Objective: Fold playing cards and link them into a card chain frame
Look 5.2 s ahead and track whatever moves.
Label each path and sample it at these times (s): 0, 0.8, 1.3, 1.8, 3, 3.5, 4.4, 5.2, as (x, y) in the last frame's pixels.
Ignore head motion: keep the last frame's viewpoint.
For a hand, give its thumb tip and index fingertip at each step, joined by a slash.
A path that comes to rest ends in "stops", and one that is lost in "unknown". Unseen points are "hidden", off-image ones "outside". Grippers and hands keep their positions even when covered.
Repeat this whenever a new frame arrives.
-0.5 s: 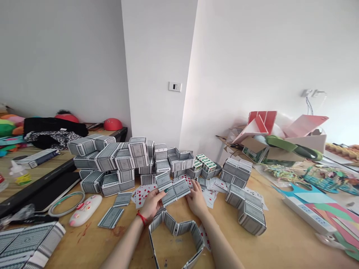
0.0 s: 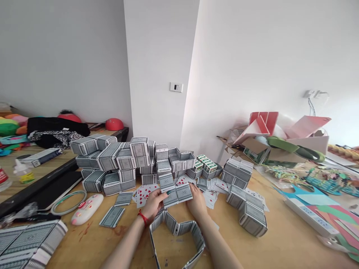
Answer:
L-shaped chain of folded cards: (173, 193) (171, 197) (169, 200) (169, 200) (171, 206) (171, 208) (170, 209) (169, 210)
playing card: hidden (190, 188) (190, 186) (189, 183) (192, 192) (193, 194) (190, 198) (188, 199)
left hand: (169, 194)/(171, 189) (166, 190)/(167, 187) (167, 193)/(167, 191) (167, 193)/(168, 192) (170, 197)/(171, 199) (171, 198)/(171, 199) stops
right hand: (190, 195)/(186, 184) (196, 188)/(195, 191) (197, 187)/(196, 192) (195, 185)/(195, 191) (199, 187)/(194, 188) (200, 190)/(196, 193) (191, 195)/(189, 200) (190, 197)/(191, 204)

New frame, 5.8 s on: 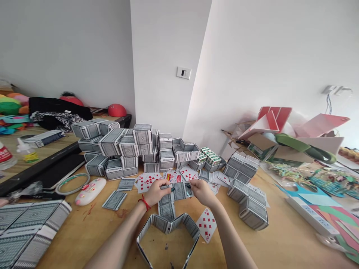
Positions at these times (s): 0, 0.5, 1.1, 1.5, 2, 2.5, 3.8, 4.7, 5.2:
L-shaped chain of folded cards: (170, 199) (169, 199) (170, 199) (169, 199) (171, 195) (171, 197) (171, 193) (166, 181) (162, 179)
playing card: hidden hidden hidden hidden hidden hidden (190, 175) (194, 183) (194, 187)
left hand: (173, 189)/(170, 191) (174, 188)/(171, 190) (173, 188)/(171, 188) (173, 188)/(171, 189) (171, 182)/(170, 185) (172, 183)/(169, 186) (169, 181)/(170, 182) (158, 177)/(159, 176) (152, 173)/(153, 175)
right hand: (191, 188)/(191, 194) (189, 187)/(190, 193) (191, 187)/(190, 193) (187, 186)/(186, 192) (185, 183)/(183, 176) (181, 185)/(181, 177) (192, 183)/(193, 175) (202, 186)/(201, 189) (206, 188)/(201, 190)

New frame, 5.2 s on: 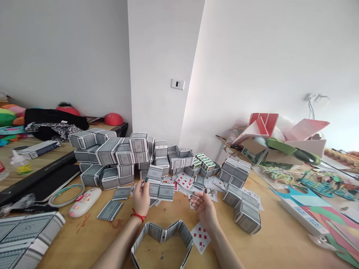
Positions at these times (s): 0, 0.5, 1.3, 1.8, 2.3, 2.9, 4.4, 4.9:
L-shaped chain of folded cards: (158, 187) (154, 185) (157, 186) (160, 189) (163, 190) (164, 193) (167, 195) (167, 195)
playing card: (189, 193) (183, 189) (180, 196) (180, 199) (178, 199) (180, 197) (181, 200) (181, 200)
left hand: (148, 181)/(149, 183) (145, 181)/(148, 182) (146, 181)/(147, 181) (150, 183)/(150, 181) (151, 183)/(152, 183) (165, 194)/(166, 190) (171, 200)/(173, 192) (171, 200)/(173, 192)
right hand: (201, 194)/(196, 196) (190, 195)/(189, 198) (187, 200)/(187, 204) (186, 202)/(188, 206) (182, 201)/(182, 204) (187, 197)/(188, 202) stops

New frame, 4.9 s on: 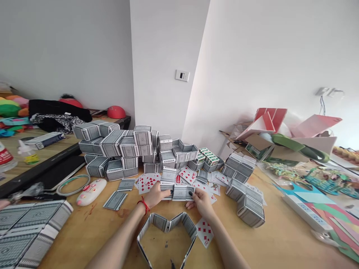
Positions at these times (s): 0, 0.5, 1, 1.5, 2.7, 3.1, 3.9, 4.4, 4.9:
left hand: (174, 192)/(177, 184) (174, 189)/(174, 183) (173, 190)/(174, 183) (173, 190)/(174, 184) (175, 190)/(176, 182) (173, 190)/(174, 184) (168, 182)/(168, 168) (174, 189)/(172, 182) (173, 189)/(173, 183)
right hand: (190, 192)/(190, 196) (189, 192)/(189, 196) (189, 193)/(189, 199) (186, 194)/(187, 200) (188, 194)/(188, 198) (187, 194)/(186, 199) (192, 192)/(195, 180) (189, 190)/(190, 188) (189, 192)/(190, 199)

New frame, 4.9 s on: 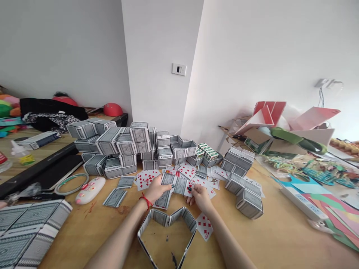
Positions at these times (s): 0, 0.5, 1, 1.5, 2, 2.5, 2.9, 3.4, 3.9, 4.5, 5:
right hand: (189, 187)/(190, 194) (188, 187)/(189, 193) (190, 186)/(190, 192) (191, 187)/(193, 193) (194, 187)/(196, 193) (193, 186)/(195, 192) (193, 186)/(196, 193) (193, 186)/(197, 193) (193, 185)/(196, 193) (192, 186)/(195, 193) (194, 186)/(198, 194)

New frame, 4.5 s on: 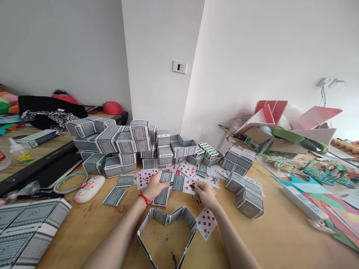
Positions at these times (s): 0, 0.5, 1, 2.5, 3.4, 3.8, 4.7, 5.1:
right hand: (192, 185)/(196, 192) (195, 185)/(199, 193) (191, 185)/(194, 193) (188, 187)/(189, 195) (186, 187)/(187, 192) (186, 185)/(187, 190) (188, 185)/(184, 184) (185, 184)/(189, 188)

